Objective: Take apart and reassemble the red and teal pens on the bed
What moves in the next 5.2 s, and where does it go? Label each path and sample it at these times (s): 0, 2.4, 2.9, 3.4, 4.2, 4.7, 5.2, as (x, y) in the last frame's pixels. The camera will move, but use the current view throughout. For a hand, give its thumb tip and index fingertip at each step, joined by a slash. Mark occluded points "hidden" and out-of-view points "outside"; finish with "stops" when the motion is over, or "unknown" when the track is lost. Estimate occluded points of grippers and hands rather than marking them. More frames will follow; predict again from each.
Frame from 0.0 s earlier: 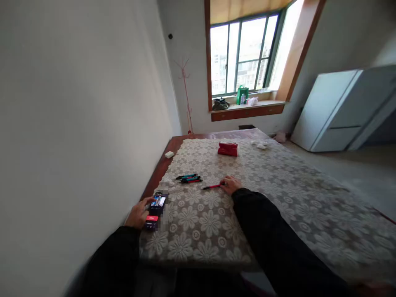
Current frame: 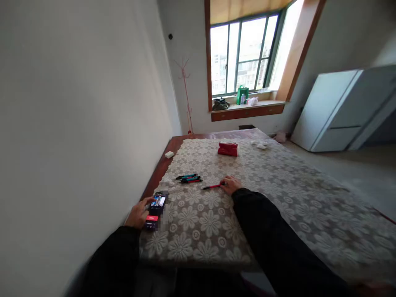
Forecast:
red pen barrel: (214, 186) (214, 185) (214, 185) (214, 186) (214, 185) (221, 182) (220, 181)
right hand: (222, 185)/(221, 184) (221, 185)/(220, 184) (221, 185)/(220, 184) (221, 185)/(220, 184) (221, 185)/(220, 184) (223, 179)/(224, 181) (226, 175)/(220, 179)

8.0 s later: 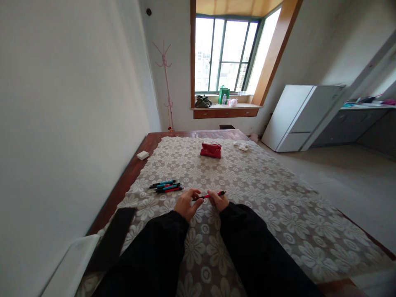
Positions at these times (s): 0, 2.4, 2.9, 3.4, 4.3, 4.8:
red pen barrel: (209, 196) (208, 197) (211, 195) (213, 194) (217, 193) (218, 198)
left hand: (201, 199)/(201, 197) (201, 199)/(203, 199) (138, 218)/(134, 205) (130, 217)/(127, 207) (183, 202)/(184, 194) (190, 200)/(191, 197)

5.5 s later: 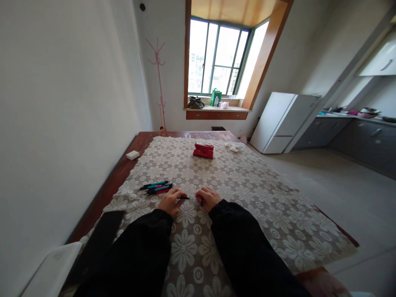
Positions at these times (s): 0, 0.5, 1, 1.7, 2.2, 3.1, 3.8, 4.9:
red pen barrel: (200, 200) (204, 197) (192, 201) (194, 199) (187, 191) (186, 190) (184, 190) (187, 192)
left hand: (183, 199)/(187, 198) (178, 197)/(183, 193) (180, 198)/(184, 195) (184, 202)/(186, 200) (179, 198)/(184, 193) (180, 194)/(181, 192) (181, 194)/(183, 192) (184, 197)/(185, 194)
right hand: (201, 199)/(197, 198) (205, 197)/(201, 195) (195, 204)/(195, 201) (198, 199)/(194, 195) (205, 193)/(203, 194) (199, 196)/(194, 189) (198, 194)/(195, 194) (201, 198)/(201, 197)

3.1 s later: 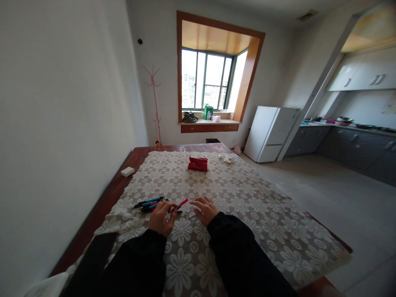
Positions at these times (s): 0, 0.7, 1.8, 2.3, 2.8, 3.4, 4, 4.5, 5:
red pen barrel: (181, 205) (180, 205) (182, 207) (185, 209) (187, 210) (181, 208) (186, 211) stops
thin pen ink refill: hidden hidden (196, 209) (195, 203) (194, 205) (200, 200) (207, 194) stops
left hand: (176, 209)/(177, 207) (176, 210)/(179, 207) (179, 212)/(181, 209) (182, 216)/(184, 212) (183, 217)/(186, 213) (180, 212)/(181, 209) (182, 217)/(185, 214) stops
right hand: (195, 211)/(190, 204) (194, 208)/(191, 209) (197, 213)/(197, 211) (197, 202)/(195, 201) (193, 207)/(192, 206) (196, 208)/(195, 209) (207, 194)/(207, 191) stops

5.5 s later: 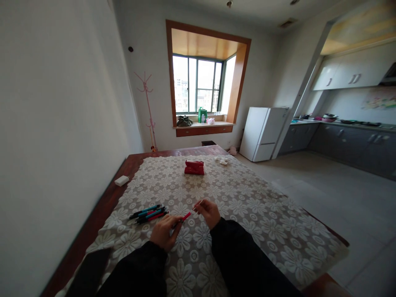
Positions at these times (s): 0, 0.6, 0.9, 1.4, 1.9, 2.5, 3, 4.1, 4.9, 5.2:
red pen barrel: (184, 218) (186, 220) (187, 219) (187, 220) (188, 220) (187, 218) (177, 214) stops
black pen grip section: hidden hidden hidden hidden hidden hidden hidden (179, 224) (183, 214) (185, 211)
left hand: (180, 225)/(183, 221) (181, 225)/(183, 225) (182, 226)/(182, 224) (183, 226)/(183, 226) (183, 228)/(183, 227) (182, 225)/(183, 225) (176, 220)/(177, 216) stops
right hand: (196, 207)/(195, 209) (193, 213)/(194, 216) (192, 212)/(196, 216) (193, 213)/(197, 216) (191, 217)/(196, 218) (189, 221)/(187, 208) (182, 245)/(176, 233) (186, 235)/(180, 229) (185, 235)/(176, 223) (191, 217)/(187, 217)

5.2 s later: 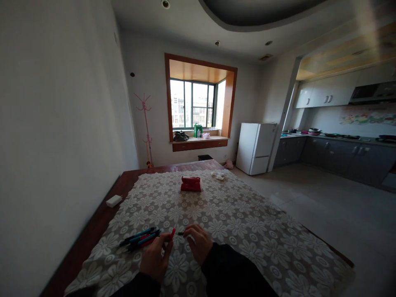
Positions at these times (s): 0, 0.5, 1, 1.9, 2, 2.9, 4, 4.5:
black pen grip section: (181, 233) (187, 236) hidden hidden hidden (189, 242) stops
right hand: (188, 241)/(183, 241) (192, 235)/(190, 234) (186, 251)/(181, 248) (185, 246)/(183, 250) (189, 239)/(186, 241) (197, 228)/(194, 227) stops

